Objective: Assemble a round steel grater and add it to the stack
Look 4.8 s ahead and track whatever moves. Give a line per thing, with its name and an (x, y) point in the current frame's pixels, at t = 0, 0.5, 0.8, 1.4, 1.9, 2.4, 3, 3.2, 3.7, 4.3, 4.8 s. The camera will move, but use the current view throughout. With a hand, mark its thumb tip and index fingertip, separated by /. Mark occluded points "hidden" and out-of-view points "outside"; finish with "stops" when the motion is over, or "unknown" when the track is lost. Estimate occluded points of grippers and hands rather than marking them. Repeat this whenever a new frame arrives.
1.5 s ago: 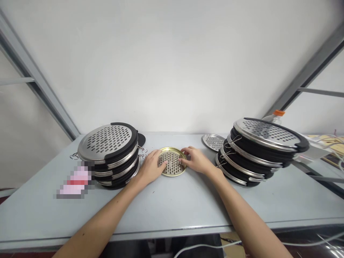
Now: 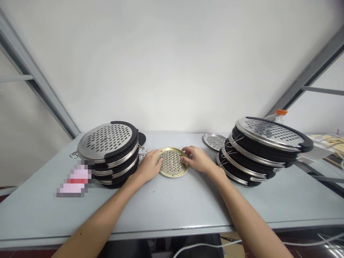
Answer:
gold-rimmed perforated steel disc: (173, 162) (173, 162) (173, 162) (172, 162) (171, 160) (178, 157) (175, 159) (175, 163) (175, 165) (173, 169) (173, 168)
left hand: (162, 158)/(166, 152) (160, 159)/(166, 152) (161, 160)/(166, 153) (163, 154)/(167, 155) (165, 155)/(166, 156) (164, 157)/(165, 154) (166, 161)/(166, 155) (166, 159)/(167, 157) (167, 161)/(166, 155) (176, 187)/(173, 155) unknown
right hand: (182, 157)/(181, 152) (182, 159)/(181, 153) (182, 158)/(182, 153) (183, 155)/(180, 148) (189, 157)/(183, 148) (189, 155)/(185, 143) (186, 155)/(179, 145) (185, 153)/(178, 147) (180, 153)/(177, 151) (181, 156)/(175, 156) (182, 158)/(175, 158)

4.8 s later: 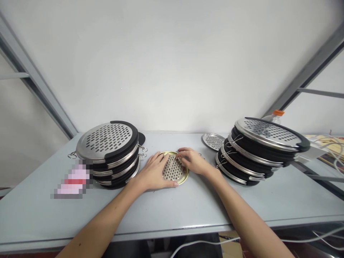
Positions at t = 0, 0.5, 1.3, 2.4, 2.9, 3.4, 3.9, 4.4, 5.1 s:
right hand: (181, 158)/(175, 158) (182, 156)/(176, 155) (179, 156)/(174, 153) (174, 159)/(172, 152) (173, 159)/(172, 153) (173, 160)/(172, 152) (172, 159)/(171, 155) (171, 161)/(172, 160) (173, 157)/(173, 148)

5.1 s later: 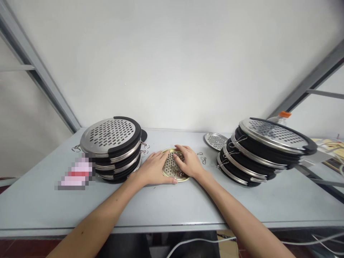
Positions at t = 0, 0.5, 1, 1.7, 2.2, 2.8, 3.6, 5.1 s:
gold-rimmed perforated steel disc: (175, 166) (175, 165) (175, 165) (175, 165) (176, 166) (168, 162) stops
left hand: (177, 183)/(174, 152) (178, 183)/(174, 152) (177, 183)/(175, 153) (177, 182)/(176, 153) (177, 182)/(175, 152) (177, 170)/(169, 148) stops
right hand: (175, 154)/(175, 146) (174, 156)/(173, 148) (173, 158)/(173, 152) (173, 156)/(174, 153) (177, 156)/(173, 151) (179, 155)/(174, 147) (180, 159)/(173, 159) (181, 157)/(174, 155)

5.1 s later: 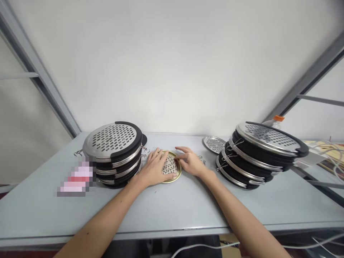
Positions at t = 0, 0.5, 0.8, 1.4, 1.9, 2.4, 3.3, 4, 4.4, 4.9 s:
gold-rimmed perforated steel disc: (167, 167) (170, 169) (170, 167) (170, 163) (171, 163) (174, 166) (176, 167) stops
left hand: (175, 175)/(169, 151) (178, 189)/(174, 152) (173, 185)/(175, 152) (175, 172)/(169, 152) (175, 173)/(169, 153) (174, 175)/(177, 156) (173, 174)/(171, 153) (173, 173)/(171, 155) (173, 173)/(170, 152) (177, 183)/(170, 153)
right hand: (181, 160)/(174, 159) (179, 159)/(175, 160) (180, 160)/(178, 162) (182, 161)/(179, 163) (182, 161)/(179, 161) (182, 158)/(179, 160) (182, 159)/(182, 163) (183, 156)/(181, 157) (183, 157)/(177, 156) (184, 158)/(179, 159)

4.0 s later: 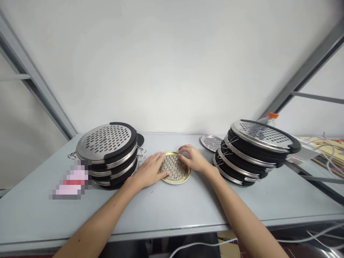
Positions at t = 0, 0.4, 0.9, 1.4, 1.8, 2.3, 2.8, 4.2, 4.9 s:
gold-rimmed perforated steel disc: (175, 168) (175, 168) (175, 168) (174, 165) (171, 159) stops
silver perforated steel disc: (213, 143) (213, 143) (213, 143) (213, 143) (213, 143) (213, 143) (198, 142) (176, 139) (176, 147)
left hand: (169, 172)/(168, 154) (170, 173)/(167, 152) (173, 183)/(167, 153) (174, 180)/(166, 153) (169, 169)/(164, 151) (170, 169)/(164, 153) (169, 169)/(164, 153) (168, 163)/(157, 139) (164, 165)/(160, 137)
right hand: (179, 155)/(178, 156) (180, 157)/(174, 156) (181, 158)/(176, 158) (181, 156)/(176, 156) (180, 153)/(178, 145) (189, 148)/(197, 143) (189, 149)/(189, 143) (196, 137)/(195, 134) (191, 139)/(190, 138)

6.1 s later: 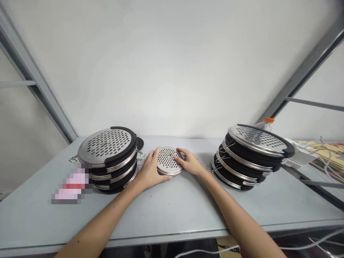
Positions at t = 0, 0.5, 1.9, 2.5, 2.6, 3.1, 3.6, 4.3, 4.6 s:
left hand: (170, 177)/(159, 147) (171, 178)/(159, 148) (171, 178)/(161, 150) (171, 178)/(163, 152) (171, 178)/(164, 152) (171, 181)/(164, 153) (172, 179)/(172, 159) (168, 163)/(171, 156) (167, 161)/(170, 155)

